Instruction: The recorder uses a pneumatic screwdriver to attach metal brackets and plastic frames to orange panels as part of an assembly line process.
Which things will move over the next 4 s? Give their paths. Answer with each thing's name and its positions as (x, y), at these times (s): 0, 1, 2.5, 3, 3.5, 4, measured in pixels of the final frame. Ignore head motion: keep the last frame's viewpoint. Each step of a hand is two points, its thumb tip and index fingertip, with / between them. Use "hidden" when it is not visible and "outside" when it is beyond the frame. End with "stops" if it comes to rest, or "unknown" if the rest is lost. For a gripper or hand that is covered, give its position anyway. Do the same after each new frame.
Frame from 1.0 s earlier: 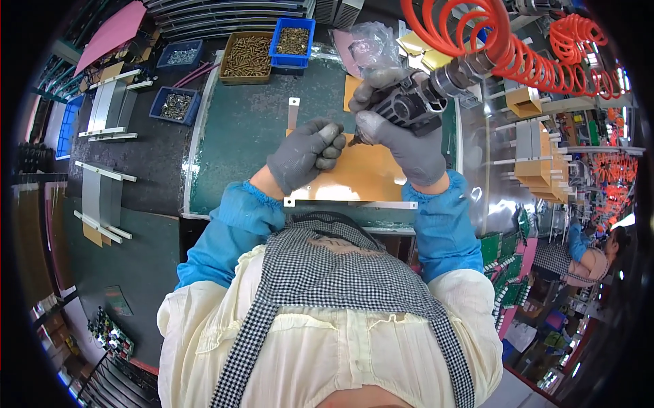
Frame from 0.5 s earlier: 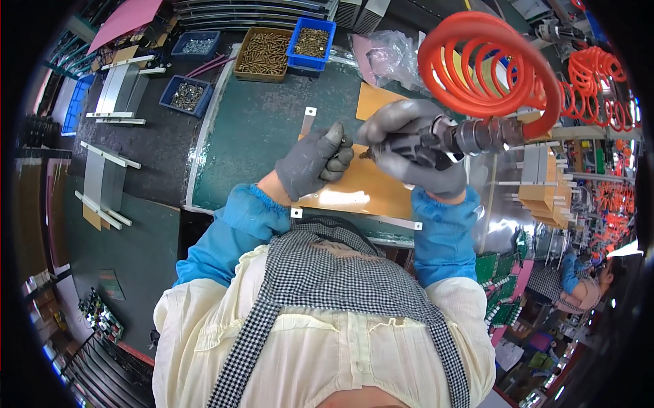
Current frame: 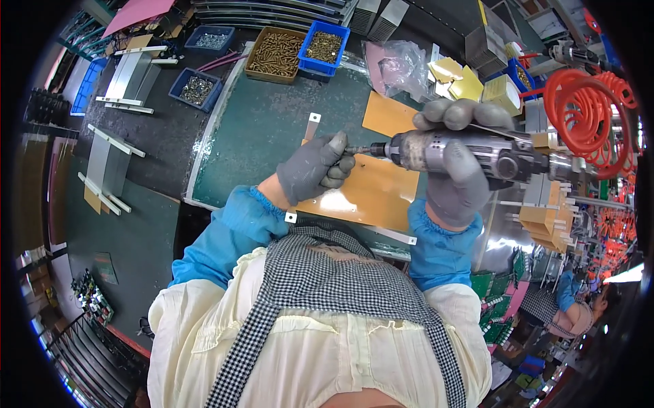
pneumatic screwdriver with red coiled hose: (458, 154) (414, 249) (441, 224) (421, 173) (387, 144) (368, 131)
left hand: (341, 131)/(348, 155) (346, 151)/(361, 145) (353, 142)/(359, 160) (362, 181)/(375, 180) (366, 193)/(377, 192) (360, 188)/(373, 187)
right hand: (451, 153)/(485, 109) (384, 236)/(427, 202) (436, 196)/(483, 186) (399, 143)/(434, 121) (359, 125)/(396, 100) (331, 118)/(362, 89)

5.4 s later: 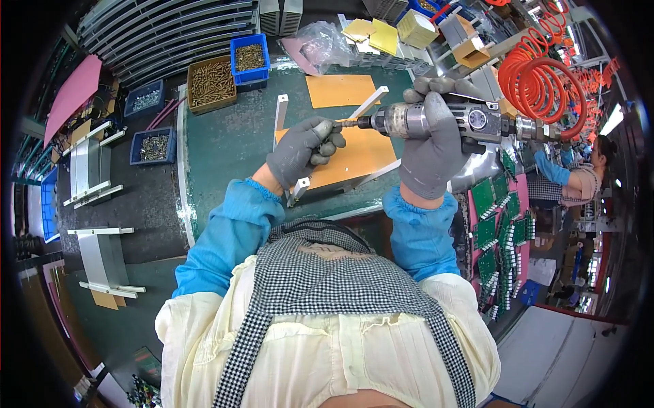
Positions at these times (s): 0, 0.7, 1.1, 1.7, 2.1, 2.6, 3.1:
pneumatic screwdriver with red coiled hose: (445, 120) (440, 132) (416, 135) (433, 124) (435, 112) (394, 151) (394, 151)
orange panel assembly with white brackets: (342, 153) (342, 153) (342, 153) (342, 153) (342, 153) (330, 155) (326, 170)
left hand: (327, 122)/(338, 128) (328, 121)/(339, 121) (329, 121)/(336, 124) (327, 124)/(334, 124) (320, 117)/(335, 121) (248, 132)/(266, 136) (287, 186)/(291, 184)
right hand: (432, 100)/(459, 81) (422, 116)/(442, 91) (388, 129)/(407, 102) (407, 113)/(421, 88) (423, 109)/(437, 99) (379, 146)/(380, 140) (348, 148)/(334, 155)

